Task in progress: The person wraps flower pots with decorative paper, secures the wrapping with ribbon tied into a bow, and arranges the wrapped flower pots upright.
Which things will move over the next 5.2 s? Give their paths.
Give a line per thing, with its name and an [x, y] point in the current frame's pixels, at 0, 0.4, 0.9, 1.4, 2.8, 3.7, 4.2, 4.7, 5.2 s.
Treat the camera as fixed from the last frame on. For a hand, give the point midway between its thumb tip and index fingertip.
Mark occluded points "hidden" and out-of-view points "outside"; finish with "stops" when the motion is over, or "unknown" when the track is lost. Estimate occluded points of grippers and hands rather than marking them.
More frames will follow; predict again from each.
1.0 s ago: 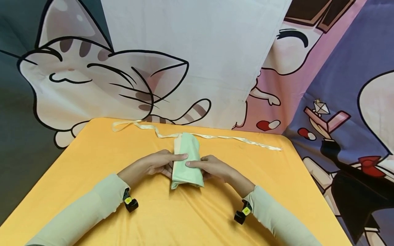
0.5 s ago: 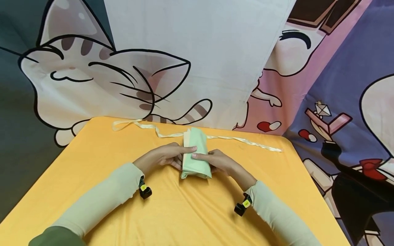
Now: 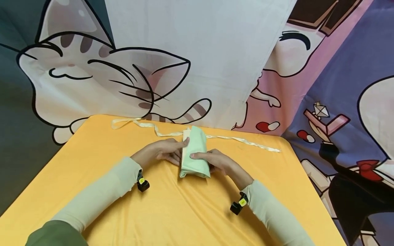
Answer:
cream satin ribbon: [175, 134] [175, 134] [178, 134] [180, 141] [178, 157] [210, 143] stops
left hand: [187, 146] [173, 135] [174, 133] [176, 141] [174, 159] [188, 153] [191, 157] stops

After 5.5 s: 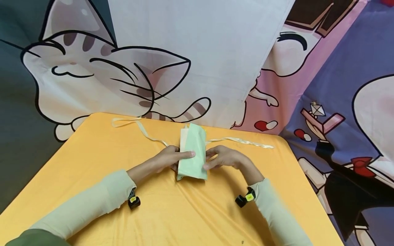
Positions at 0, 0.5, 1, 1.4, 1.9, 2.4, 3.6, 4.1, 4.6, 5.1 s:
cream satin ribbon: [209, 141] [208, 141] [209, 152] [207, 156] [207, 155] [217, 149] [217, 149] [175, 151] stops
left hand: [191, 157] [192, 157] [191, 156] [191, 156] [191, 154] [191, 155] [156, 139] [115, 123] [116, 124] [140, 113]
right hand: [202, 161] [207, 143] [206, 154] [208, 159] [206, 151] [192, 155] [190, 159] stops

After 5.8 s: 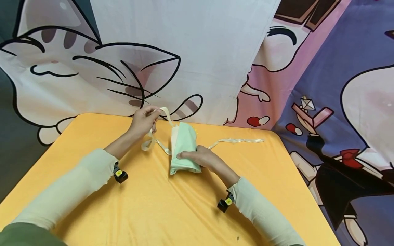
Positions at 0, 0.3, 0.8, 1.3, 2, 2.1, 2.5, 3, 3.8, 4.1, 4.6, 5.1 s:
cream satin ribbon: [167, 151] [168, 150] [167, 150] [167, 151] [167, 151] [167, 151] [174, 144] [178, 141] stops
left hand: [160, 110] [171, 106] [187, 114] [199, 123] [196, 129] [192, 129] [172, 148] [178, 156] stops
right hand: [182, 158] [182, 158] [181, 158] [182, 159] [178, 156] [179, 156] [179, 155] [179, 155] [183, 156] [191, 149] [195, 139] [213, 140]

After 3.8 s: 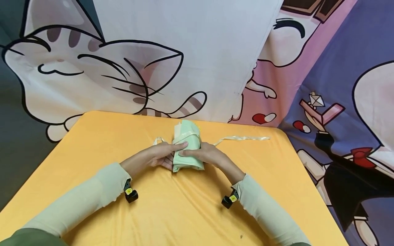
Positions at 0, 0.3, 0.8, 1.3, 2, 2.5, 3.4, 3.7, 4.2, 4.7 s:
right hand: [186, 153] [194, 147] [199, 137] [217, 137] [247, 158] [263, 168] [271, 172] [269, 169] [262, 159] [207, 164]

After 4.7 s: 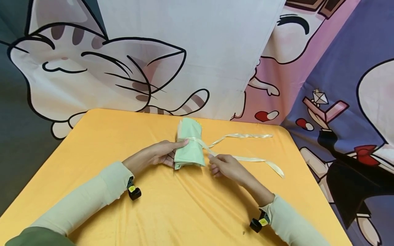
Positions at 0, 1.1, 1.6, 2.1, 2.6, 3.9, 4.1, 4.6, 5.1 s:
right hand: [209, 161] [190, 156] [189, 155] [189, 156] [202, 147] [262, 147] [265, 150] [265, 151] [258, 144]

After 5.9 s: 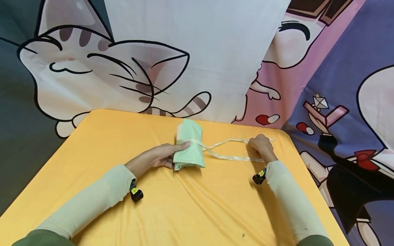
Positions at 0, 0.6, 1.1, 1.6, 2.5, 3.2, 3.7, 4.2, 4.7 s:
right hand: [256, 145] [244, 132] [228, 125] [210, 123] [177, 129] [188, 126] [208, 144] [192, 154] [188, 151]

